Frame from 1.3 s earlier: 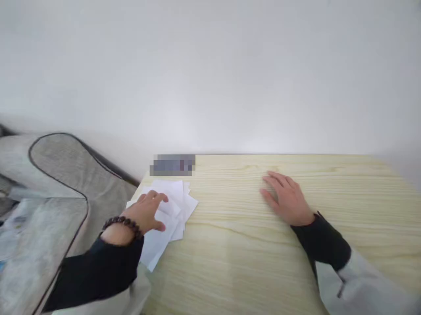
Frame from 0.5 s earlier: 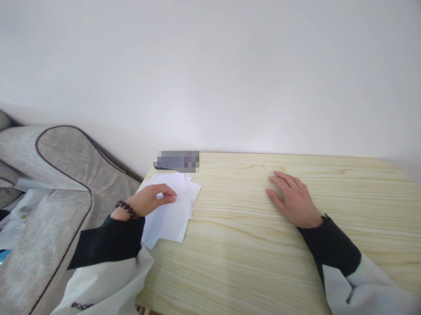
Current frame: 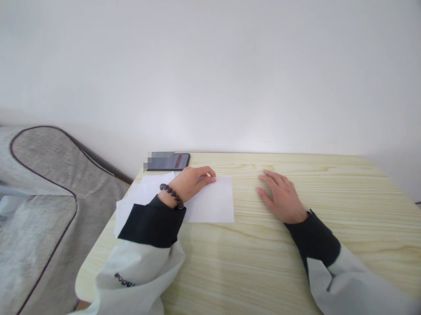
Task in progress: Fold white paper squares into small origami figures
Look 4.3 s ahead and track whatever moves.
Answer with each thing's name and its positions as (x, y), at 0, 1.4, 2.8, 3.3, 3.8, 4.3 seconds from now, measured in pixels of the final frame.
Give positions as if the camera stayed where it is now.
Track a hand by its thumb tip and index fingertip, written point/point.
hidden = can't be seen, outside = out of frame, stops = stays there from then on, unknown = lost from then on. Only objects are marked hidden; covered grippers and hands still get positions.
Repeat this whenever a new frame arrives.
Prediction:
small white paper sheet: (209, 199) (248, 184) (249, 190) (248, 194) stops
left hand: (215, 178)/(214, 181) (242, 190)/(238, 188) (239, 187)/(242, 187) (237, 185)/(239, 182) (226, 170)/(238, 181) (239, 184)/(239, 179)
right hand: (259, 188)/(259, 178) (263, 187)/(262, 189) (264, 188)/(256, 184) (265, 187)/(256, 182) (269, 189)/(255, 183) (271, 187)/(256, 182)

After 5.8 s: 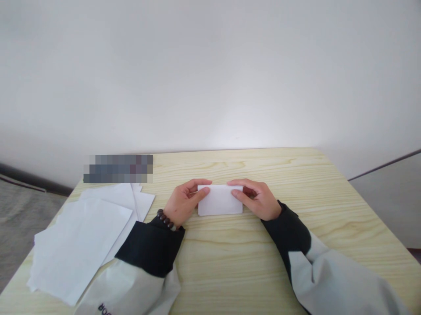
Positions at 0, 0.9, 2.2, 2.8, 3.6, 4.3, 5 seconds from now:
small white paper sheet: (220, 200) (220, 200) (223, 199) (223, 199) (225, 204) (226, 211) (216, 202)
left hand: (212, 189)/(211, 185) (213, 191)/(211, 185) (211, 187)/(211, 186) (211, 187)/(210, 186) (219, 196)/(221, 193) (220, 196)/(220, 196) (206, 185)/(204, 185)
right hand: (234, 193)/(227, 187) (234, 194)/(227, 188) (236, 192)/(232, 181) (237, 190)/(232, 179) (225, 192)/(221, 191) (228, 196)/(227, 198) (243, 191)/(244, 193)

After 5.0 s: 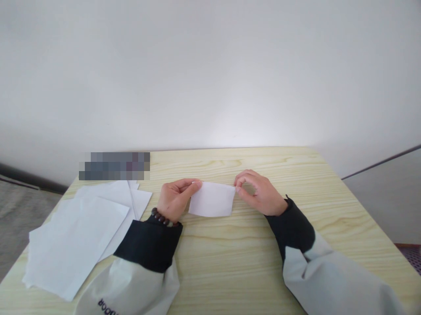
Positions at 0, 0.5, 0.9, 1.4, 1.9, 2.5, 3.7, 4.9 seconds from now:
small white paper sheet: (212, 199) (218, 198) (221, 200) (221, 201) (222, 201) (220, 209) (222, 197) (221, 198)
left hand: (203, 183)/(201, 183) (207, 184)/(206, 186) (204, 189)/(205, 190) (201, 191)/(204, 191) (210, 191)/(209, 186) (210, 194)/(209, 199) (215, 199)/(220, 189) (215, 200)/(219, 186)
right hand: (239, 189)/(240, 191) (229, 187)/(229, 192) (230, 188)/(229, 193) (231, 188)/(228, 193) (231, 188)/(228, 192) (229, 192)/(228, 195) (229, 187)/(231, 186) (237, 199)/(224, 194)

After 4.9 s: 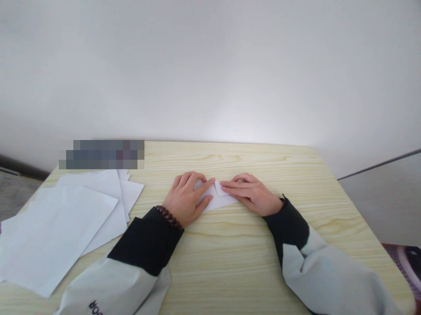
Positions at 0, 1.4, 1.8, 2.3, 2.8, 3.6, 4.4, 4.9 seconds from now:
small white paper sheet: (216, 194) (217, 195) (218, 194) (220, 193) (219, 193) (220, 193) (218, 203) (218, 200)
left hand: (210, 195)/(215, 181) (210, 195)/(216, 181) (220, 191)/(217, 183) (220, 192)/(216, 183) (219, 191)/(215, 182) (219, 191)/(216, 182) (218, 186)/(215, 188) (214, 184)/(212, 188)
right hand: (233, 196)/(220, 190) (234, 197)/(222, 192) (234, 191)/(226, 190) (232, 190)/(226, 189) (245, 196)/(237, 196) (244, 198)/(235, 195) (221, 190)/(220, 190) (228, 187)/(228, 190)

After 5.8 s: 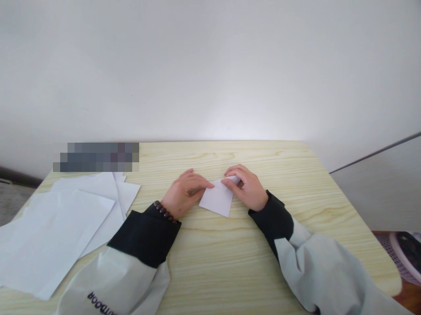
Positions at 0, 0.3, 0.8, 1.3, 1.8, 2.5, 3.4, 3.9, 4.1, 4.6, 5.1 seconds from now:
small white paper sheet: (218, 196) (219, 192) (218, 179) (217, 174) stops
left hand: (205, 189)/(213, 189) (205, 187)/(212, 190) (207, 189)/(214, 184) (207, 189)/(214, 182) (208, 191)/(215, 183) (211, 197)/(216, 188) stops
right hand: (224, 180)/(225, 181) (223, 183)/(222, 175) (222, 191)/(220, 190) (225, 187)/(223, 187) (226, 178)/(224, 181) (226, 176)/(227, 178) (225, 175)/(227, 177) (226, 175)/(227, 177) (226, 175)/(228, 175) (224, 183)/(227, 169) (237, 178)/(232, 163)

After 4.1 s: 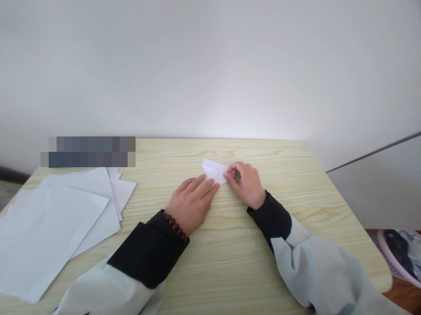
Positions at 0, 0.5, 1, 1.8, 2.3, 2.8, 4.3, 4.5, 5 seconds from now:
small white paper sheet: (216, 172) (218, 172) (219, 173) (211, 175) stops
left hand: (210, 197)/(220, 187) (212, 197)/(221, 186) (212, 197)/(220, 188) (211, 194)/(214, 191) (207, 200)/(214, 192) (207, 199)/(212, 195) stops
right hand: (226, 174)/(227, 174) (224, 182)/(226, 168) (236, 177)/(232, 162) (222, 183)/(223, 175) (220, 182)/(223, 170) (223, 180)/(221, 170) (220, 184)/(221, 167) (221, 181)/(221, 166) (221, 180)/(220, 167)

